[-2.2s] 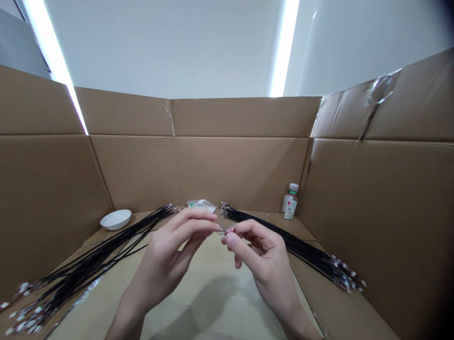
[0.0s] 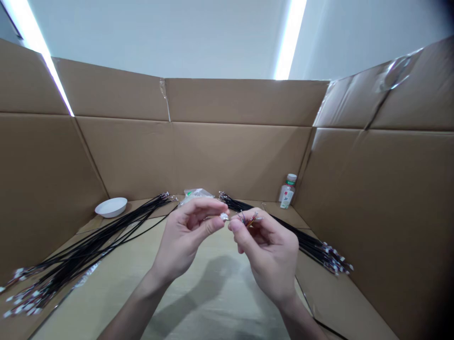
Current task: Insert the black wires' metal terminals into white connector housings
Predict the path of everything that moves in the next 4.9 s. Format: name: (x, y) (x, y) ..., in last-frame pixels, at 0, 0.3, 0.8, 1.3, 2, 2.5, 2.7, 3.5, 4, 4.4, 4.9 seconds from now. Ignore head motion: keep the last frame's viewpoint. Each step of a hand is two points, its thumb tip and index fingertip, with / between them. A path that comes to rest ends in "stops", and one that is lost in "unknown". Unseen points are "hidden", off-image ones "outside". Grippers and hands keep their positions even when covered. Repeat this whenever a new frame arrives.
black cable with metal terminals: (245, 223) (249, 226) (250, 228) (243, 228) (240, 257) (249, 283) (247, 287) (244, 284) (247, 282) (236, 256) (250, 279)
white connector housing: (224, 216) (224, 220) (225, 221) (221, 226) (217, 226) (205, 226) (199, 231) (199, 229) (206, 223) (214, 219) (214, 221)
left hand: (226, 219)/(225, 209) (229, 227)/(221, 212) (229, 227)/(221, 215) (218, 226)/(221, 232) (217, 226)/(201, 211) (210, 249)/(213, 205) (208, 266)/(225, 218) (164, 226)/(207, 224) (175, 218)/(210, 221) (216, 219)/(214, 210) (215, 225)/(216, 217)
right hand: (232, 220)/(235, 231) (232, 225)/(235, 236) (231, 226)/(234, 238) (225, 225)/(228, 240) (222, 223)/(224, 234) (208, 234)/(214, 233) (201, 241)/(205, 238) (200, 242)/(209, 237) (210, 227)/(216, 228) (217, 221)/(221, 227) (223, 222)/(226, 230)

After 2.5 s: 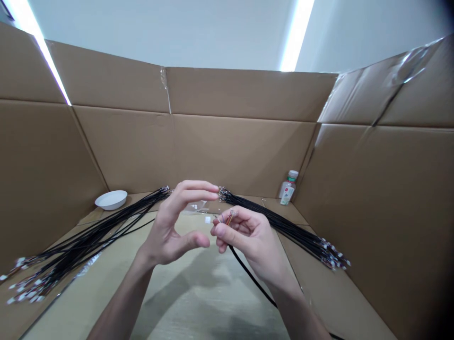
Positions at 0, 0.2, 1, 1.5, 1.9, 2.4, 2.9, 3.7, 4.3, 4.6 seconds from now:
black cable with metal terminals: (252, 278) (250, 281) (247, 278) (249, 276) (239, 251) (252, 273) (254, 280) (258, 277) (267, 285) (266, 284)
white connector housing: (208, 220) (201, 225) (202, 223) (209, 217) (217, 213) (216, 215) (219, 219) (222, 219) stops
left hand: (213, 244)/(216, 199) (212, 260)/(228, 213) (167, 219)/(210, 218) (177, 211)/(212, 215) (218, 213)/(217, 204) (218, 219)/(218, 211) (217, 217)/(218, 221) (224, 217)/(224, 218) (226, 217)/(229, 224) (226, 215)/(229, 222)
right hand: (211, 228)/(216, 228) (204, 235)/(208, 233) (202, 236)/(211, 231) (213, 221)/(218, 222) (220, 215)/(224, 221) (226, 216)/(229, 224) (223, 220)/(227, 229) (229, 217)/(234, 227) (233, 224)/(237, 233) (231, 224)/(235, 233)

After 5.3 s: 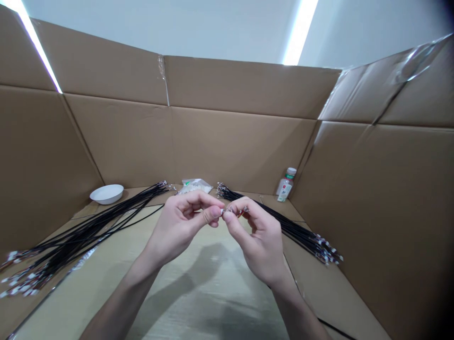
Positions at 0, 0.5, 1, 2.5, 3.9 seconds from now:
black cable with metal terminals: (268, 286) (269, 281) (257, 282) (256, 281) (262, 276)
left hand: (226, 209)/(225, 210) (227, 207)/(227, 207) (222, 206)/(223, 196) (221, 211)/(215, 199) (225, 208)/(205, 199)
right hand: (226, 213)/(227, 224) (229, 211)/(231, 220) (228, 211)/(229, 213) (228, 211)/(232, 222) (229, 212)/(236, 224)

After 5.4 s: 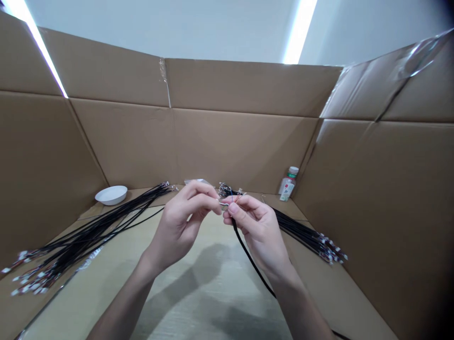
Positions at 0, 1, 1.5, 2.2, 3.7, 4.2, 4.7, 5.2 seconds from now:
black cable with metal terminals: (256, 269) (242, 244) (216, 220) (218, 215) (260, 279) (227, 218) (229, 214) (273, 283)
white connector housing: (219, 204) (206, 220) (200, 224) (207, 217) (215, 219) (220, 215) (220, 211) (222, 217)
left hand: (209, 203)/(222, 215) (205, 219)/(228, 204) (198, 224)/(221, 209) (211, 211)/(209, 211) (222, 211)/(209, 200) (224, 206)/(200, 195) (223, 202)/(204, 197) (225, 210)/(222, 209)
right hand: (228, 204)/(225, 204) (214, 217)/(217, 221) (209, 224)/(211, 227) (216, 210)/(218, 215) (227, 222)/(229, 229) (228, 217)/(228, 226) (228, 213)/(225, 219) (234, 216)/(233, 229)

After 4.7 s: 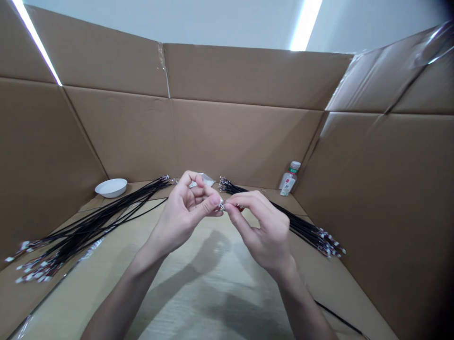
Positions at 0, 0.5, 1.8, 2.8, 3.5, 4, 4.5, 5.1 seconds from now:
black cable with metal terminals: (230, 207) (274, 276) (268, 280) (271, 277) (248, 243) (326, 290) (328, 298) (271, 272)
white connector housing: (221, 204) (223, 210) (225, 213) (226, 214) (227, 217) (227, 211) (228, 210) (231, 207)
left hand: (224, 195)/(205, 190) (226, 203)/(223, 202) (233, 199)/(222, 194) (236, 201)/(216, 193) (237, 202)/(219, 195) (237, 199)/(218, 192) (236, 198)/(222, 196) (236, 194)/(216, 191)
right hand: (229, 207)/(226, 212) (235, 209)/(234, 222) (233, 216)/(236, 226) (234, 210)/(237, 223) (236, 215)/(239, 227) (246, 212)/(233, 219) (246, 210)/(233, 217) (237, 203)/(237, 214)

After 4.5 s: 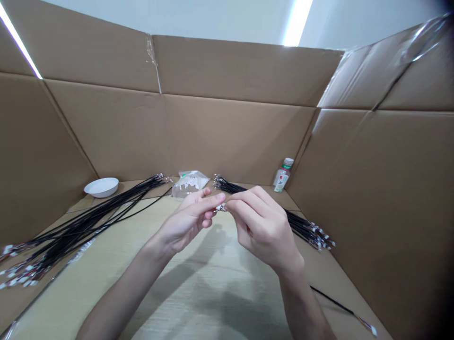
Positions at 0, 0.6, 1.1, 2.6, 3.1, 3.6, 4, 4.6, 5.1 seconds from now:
black cable with metal terminals: (314, 289) (260, 267) (310, 281) (238, 221) (223, 193) (292, 280) stops
white connector housing: (220, 207) (222, 204) (224, 202) (210, 194) (212, 196) (215, 194) (223, 197) stops
left hand: (227, 195)/(214, 193) (226, 190)/(207, 189) (225, 200)/(202, 190) (208, 202)/(202, 187) (207, 194)/(209, 193) (217, 194)/(216, 191) (226, 199)/(223, 196) (230, 198)/(224, 198) (229, 199)/(221, 200)
right hand: (237, 206)/(224, 214) (228, 200)/(228, 210) (235, 200)/(233, 213) (221, 193)/(220, 192) (217, 196)/(215, 196) (230, 195)/(226, 200) (238, 199)/(235, 208) (238, 200)/(243, 215) (237, 200)/(239, 215)

